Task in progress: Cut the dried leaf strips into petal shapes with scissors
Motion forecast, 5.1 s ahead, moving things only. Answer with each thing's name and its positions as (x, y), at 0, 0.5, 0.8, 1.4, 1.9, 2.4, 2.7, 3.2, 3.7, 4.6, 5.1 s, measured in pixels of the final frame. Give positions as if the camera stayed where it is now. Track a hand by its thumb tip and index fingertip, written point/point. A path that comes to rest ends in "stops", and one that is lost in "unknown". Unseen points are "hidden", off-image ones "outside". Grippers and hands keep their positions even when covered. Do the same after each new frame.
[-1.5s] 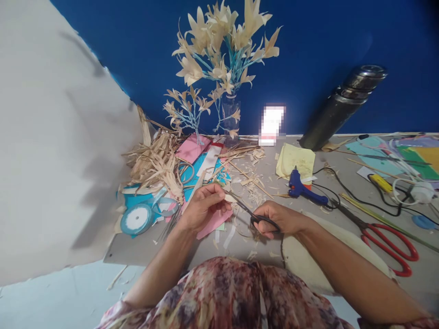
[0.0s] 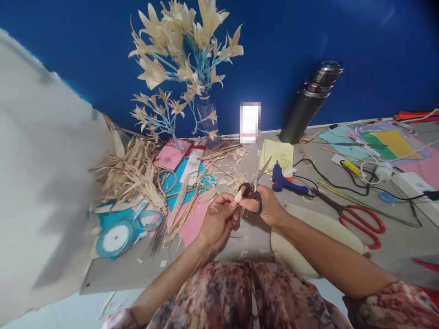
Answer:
black-handled scissors: (254, 188) (251, 190) (250, 192) (233, 209) (233, 209) (233, 210) (245, 192) (251, 191) (231, 206) stops
small dried leaf petal: (238, 196) (235, 200) (235, 205) (215, 190) (214, 189) (213, 190) (220, 194) (237, 208) (218, 187) stops
left hand: (240, 203)/(235, 204) (242, 207)/(236, 209) (239, 208)/(234, 210) (219, 193)/(214, 196) (217, 191)/(213, 195) (217, 192)/(212, 197) (224, 196)/(218, 198) (240, 208)/(235, 211) (220, 189)/(218, 193) stops
right hand: (239, 203)/(240, 195) (238, 205)/(241, 199) (238, 210)/(239, 202) (230, 227)/(238, 226) (230, 226)/(241, 226) (230, 221)/(243, 228) (232, 208)/(236, 203) (239, 209)/(240, 202) (228, 216)/(232, 224) (227, 216)/(238, 227) (228, 216)/(238, 228)

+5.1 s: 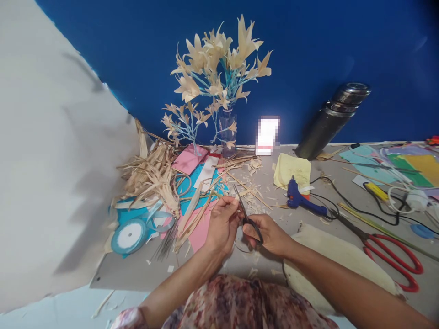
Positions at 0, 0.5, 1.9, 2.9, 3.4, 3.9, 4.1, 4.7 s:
black-handled scissors: (246, 218) (269, 199) (275, 203) (271, 202) (273, 202) (269, 200) (266, 201) (274, 199)
small dried leaf petal: (236, 199) (251, 211) (253, 216) (250, 213) (251, 213) (247, 214) (246, 212) (258, 213)
left hand: (240, 201)/(234, 205) (252, 213)/(248, 216) (245, 213)/(253, 218) (257, 218)/(252, 217) (260, 221)/(256, 216) (250, 217)/(248, 221) (248, 214)/(245, 217) (255, 213)/(255, 217)
right hand: (243, 227)/(251, 241) (252, 213)/(255, 209) (259, 216)/(263, 210) (256, 215)/(257, 207) (257, 216)/(260, 209) (258, 215)/(256, 211) (252, 214)/(253, 210) (261, 213)/(261, 210)

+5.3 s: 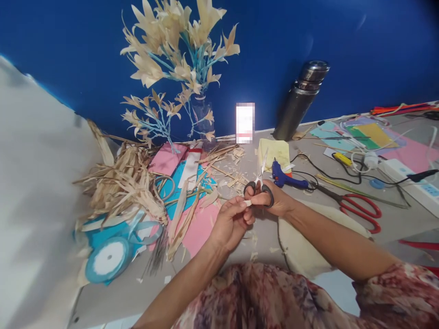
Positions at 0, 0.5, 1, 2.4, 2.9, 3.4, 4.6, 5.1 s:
black-handled scissors: (259, 185) (262, 181) (264, 179) hidden hidden (250, 190) (246, 188) (252, 181)
wide dried leaf piece: (209, 198) (209, 198) (209, 198) hidden hidden hidden (218, 192) (239, 198)
left hand: (247, 204)/(242, 209) (247, 197)/(247, 199) (237, 194)/(243, 196) unknown

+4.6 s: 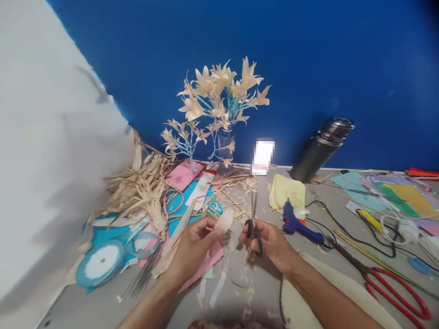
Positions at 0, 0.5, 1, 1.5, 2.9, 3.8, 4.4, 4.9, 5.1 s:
black-handled scissors: (253, 226) (260, 220) (264, 215) (251, 231) (244, 245) (245, 242) stops
wide dried leaf piece: (224, 222) (245, 234) (247, 237) (228, 217) (223, 227) (228, 215) (231, 216) (228, 216) (225, 214)
left hand: (224, 230)/(221, 239) (251, 244)/(246, 245) (252, 246)/(243, 256) (228, 224)/(224, 230) (218, 213)/(225, 223) (231, 216)/(224, 217) (234, 217)/(226, 222) (231, 218)/(226, 220) (227, 215)/(224, 219)
right hand: (247, 244)/(243, 235) (250, 234)/(253, 225) (253, 230)/(257, 223) (247, 247)/(246, 238) (240, 260)/(259, 257) (240, 259)/(244, 259) (239, 260)/(247, 259) stops

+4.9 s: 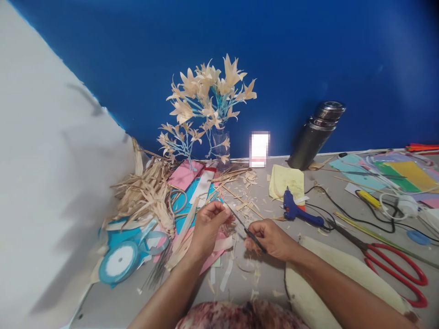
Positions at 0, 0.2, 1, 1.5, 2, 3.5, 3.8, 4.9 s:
black-handled scissors: (248, 231) (248, 231) (249, 233) (249, 227) (249, 227) (265, 219) (266, 214) (247, 237)
wide dried leaf piece: (227, 209) (224, 207) (222, 211) (225, 216) (223, 213) (251, 231) (247, 227) (228, 218)
left hand: (231, 211)/(227, 213) (227, 208)/(225, 212) (227, 212)/(224, 216) (226, 217)/(229, 214) (224, 206)/(221, 208) (250, 230)/(247, 233) (246, 224)/(243, 230) (227, 216)/(222, 219)
right hand: (241, 246)/(253, 247) (241, 247)/(253, 246) (240, 246)/(259, 250) (246, 235)/(259, 238) (251, 235)/(260, 236) (249, 234)/(254, 227) (255, 227)/(254, 219) (247, 253)/(252, 259)

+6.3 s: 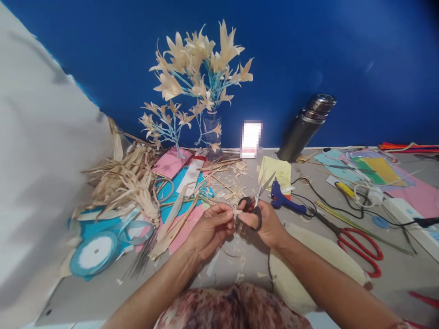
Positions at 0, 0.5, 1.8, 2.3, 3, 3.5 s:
black-handled scissors: (254, 203) (243, 209) (233, 222) stops
wide dried leaf piece: (237, 213) (226, 201) (223, 199) (222, 198) (221, 200) (220, 202)
left hand: (235, 213)/(231, 215) (227, 204)/(224, 207) (226, 204)/(222, 205) (227, 204)/(222, 206) (225, 204)/(221, 207) (223, 205)/(219, 210)
right hand: (238, 215)/(240, 211) (241, 212)/(234, 227) (234, 232)/(236, 247) (234, 232)/(237, 247) (233, 234)/(239, 249) (232, 237)/(239, 249)

